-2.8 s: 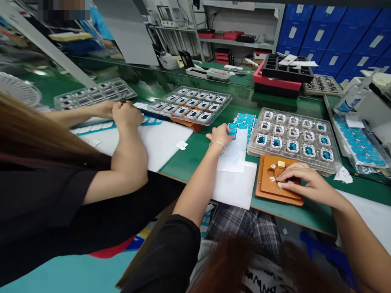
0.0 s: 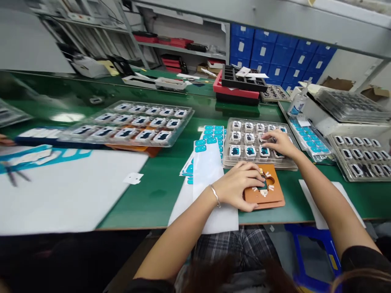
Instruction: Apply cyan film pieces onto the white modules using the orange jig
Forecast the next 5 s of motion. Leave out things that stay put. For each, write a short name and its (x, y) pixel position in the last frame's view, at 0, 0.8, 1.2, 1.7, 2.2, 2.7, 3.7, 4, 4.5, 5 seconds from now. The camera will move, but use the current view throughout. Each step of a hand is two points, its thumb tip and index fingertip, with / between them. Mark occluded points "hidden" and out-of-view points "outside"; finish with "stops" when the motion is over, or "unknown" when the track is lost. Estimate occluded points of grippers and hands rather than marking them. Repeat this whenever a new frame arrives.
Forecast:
white square module: (263, 138) (272, 170) (268, 172) (268, 172) (270, 169) (261, 177) (262, 177) (277, 174) (292, 144) (275, 141)
cyan film piece: (263, 184) (261, 181) (261, 183) (260, 181) (260, 178) (261, 179) (262, 179) (276, 176) (291, 143) (279, 142)
left hand: (257, 206)/(267, 190) (263, 206)/(263, 187) (263, 203)/(263, 187) (264, 198)/(262, 181) (263, 188)/(256, 170) (263, 191)/(257, 171) (265, 192)/(264, 172) (268, 206)/(274, 171) (213, 145)/(212, 140) (214, 151)/(202, 144)
right hand: (263, 144)/(263, 140) (271, 178)/(278, 176) (274, 179)/(273, 171) (274, 181)/(271, 174) (274, 178)/(274, 171) (267, 188)/(264, 180) (266, 189)/(266, 180) (279, 187)/(277, 168) (289, 150)/(290, 139) (272, 142)/(269, 137)

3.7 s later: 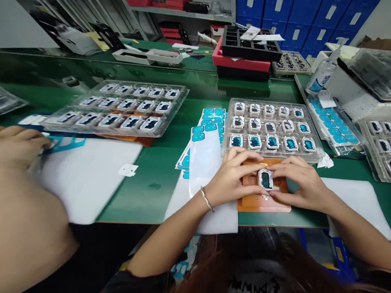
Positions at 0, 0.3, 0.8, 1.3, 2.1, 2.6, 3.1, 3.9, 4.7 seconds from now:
white square module: (266, 180) (287, 183) (313, 138) (286, 128) (273, 127) stops
white square module: (287, 127) (287, 127) (287, 127) (287, 127) (287, 127) (287, 128) (295, 133) (280, 175) (279, 176)
cyan film piece: (266, 180) (285, 182) (312, 137) (292, 132) (273, 127) stops
cyan film piece: (210, 128) (210, 128) hidden hidden hidden hidden (267, 183) stops
glossy white backing sheet: (205, 159) (205, 159) (212, 165) (210, 162) (210, 159) (213, 166) (209, 164) stops
left hand: (269, 197)/(270, 170) (271, 218)/(283, 174) (208, 132)/(208, 126) (212, 139)/(198, 130) (206, 141)/(199, 129) (212, 137)/(197, 124) (268, 192)/(268, 183) (264, 206)/(268, 191) (262, 214)/(270, 190)
right hand: (270, 192)/(271, 181) (288, 199)/(287, 169) (307, 145)/(309, 128) (283, 129)/(279, 122) (290, 132)/(286, 128) (287, 134)/(281, 130) (296, 129)/(288, 126) (281, 183)/(278, 184) (285, 181)/(275, 175)

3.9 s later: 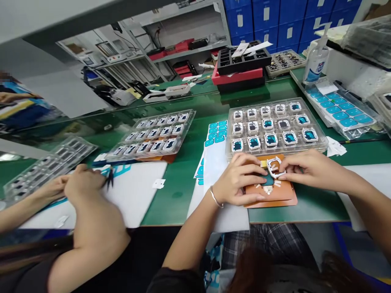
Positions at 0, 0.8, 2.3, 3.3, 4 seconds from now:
white square module: (276, 167) (276, 168) (267, 178) (282, 168) (296, 106)
cyan film piece: (268, 181) (268, 180) (268, 177) (283, 166) (296, 106)
glossy white backing sheet: (216, 168) (216, 168) (216, 168) (224, 169) (223, 168)
left hand: (265, 199)/(270, 185) (266, 207)/(270, 184) (272, 192)/(265, 171) (224, 145)/(210, 135) (220, 145)/(216, 137)
right hand: (280, 175)/(279, 177) (285, 173)/(275, 169) (275, 184)/(272, 181) (287, 180)/(284, 156) (289, 114)/(288, 102)

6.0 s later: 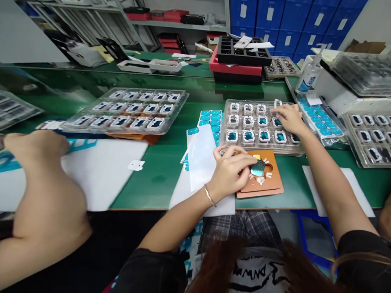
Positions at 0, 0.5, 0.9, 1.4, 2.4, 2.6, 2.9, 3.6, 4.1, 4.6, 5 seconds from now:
white square module: (277, 106) (277, 107) (264, 151) (267, 154) (265, 158) (265, 158) (257, 165) stops
left hand: (246, 164)/(256, 165) (251, 169)/(260, 172) (250, 170)/(258, 175) (251, 171)/(259, 175) (251, 171)/(258, 175) (250, 169)/(256, 173) (252, 167)/(253, 156) (258, 177)/(255, 160) (257, 177)/(255, 159) (258, 176)/(254, 159) (258, 176)/(256, 162)
right hand: (277, 115)/(270, 112) (279, 112)/(274, 110) (271, 157)/(271, 155) (275, 161)/(272, 155) (270, 169)/(271, 161) (271, 168)/(271, 162) (264, 176)/(262, 168) (264, 174)/(260, 167) (264, 175)/(260, 167) stops

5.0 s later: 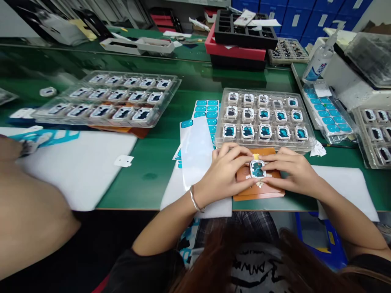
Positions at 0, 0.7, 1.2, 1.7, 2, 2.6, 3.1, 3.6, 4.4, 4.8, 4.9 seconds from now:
white square module: (258, 169) (283, 164) (272, 167) (270, 171) (290, 139) (279, 98) stops
white square module: (263, 100) (263, 100) (263, 100) (263, 100) (263, 100) (263, 100) (263, 100) (263, 98) (266, 158) (266, 165) (267, 166)
cyan film piece: (258, 169) (283, 164) (272, 167) (269, 171) (289, 139) (279, 98) stops
cyan film piece: (187, 124) (187, 124) (187, 124) (203, 127) (215, 129) (242, 134) (255, 164) (255, 172) (255, 172) (259, 173) (260, 174)
glossy white backing sheet: (197, 151) (203, 159) (203, 153) (204, 154) (204, 154) (197, 150) stops
left hand: (258, 179)/(256, 162) (206, 127)/(207, 125) (199, 129)/(184, 123) (198, 130)/(189, 117) (201, 131)/(190, 120) (239, 149)/(240, 142) (255, 181)/(257, 171) (255, 184)/(261, 169) (257, 200)/(263, 182) (258, 192)/(261, 179) (258, 192)/(260, 178)
right hand: (264, 178)/(263, 171) (284, 174)/(275, 147) (268, 171)/(268, 150) (271, 166)/(270, 152) (284, 138)/(294, 119) (286, 99)/(278, 93) (293, 94)/(282, 92) (265, 106)/(260, 102) (277, 160)/(272, 156) (278, 170)/(272, 165) (280, 170)/(273, 163)

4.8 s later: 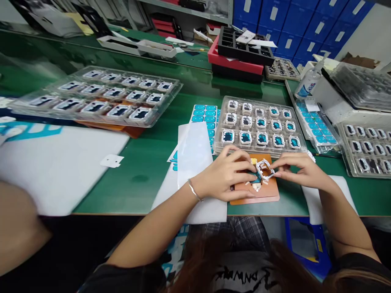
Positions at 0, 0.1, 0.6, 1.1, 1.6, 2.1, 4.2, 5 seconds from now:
white square module: (265, 169) (266, 170) (264, 172) (255, 174) (255, 175) (262, 177) (280, 169) (279, 163)
cyan film piece: (257, 177) (257, 178) (257, 177) (255, 175) (256, 174) (262, 176) (278, 162) (277, 158)
glossy white backing sheet: (195, 154) (195, 154) (195, 154) (195, 154) (195, 154) (195, 154) (195, 154) (193, 204)
left hand: (255, 196)/(257, 183) (255, 195)/(257, 183) (257, 193)/(254, 184) (257, 191)/(252, 163) (257, 187)/(253, 166) (263, 201)/(271, 162) unknown
right hand: (274, 176)/(269, 171) (276, 175)/(270, 169) (272, 181)/(266, 171) (262, 182)/(259, 173) (260, 183)/(258, 174) (261, 187)/(268, 168) (286, 165)/(276, 157) unknown

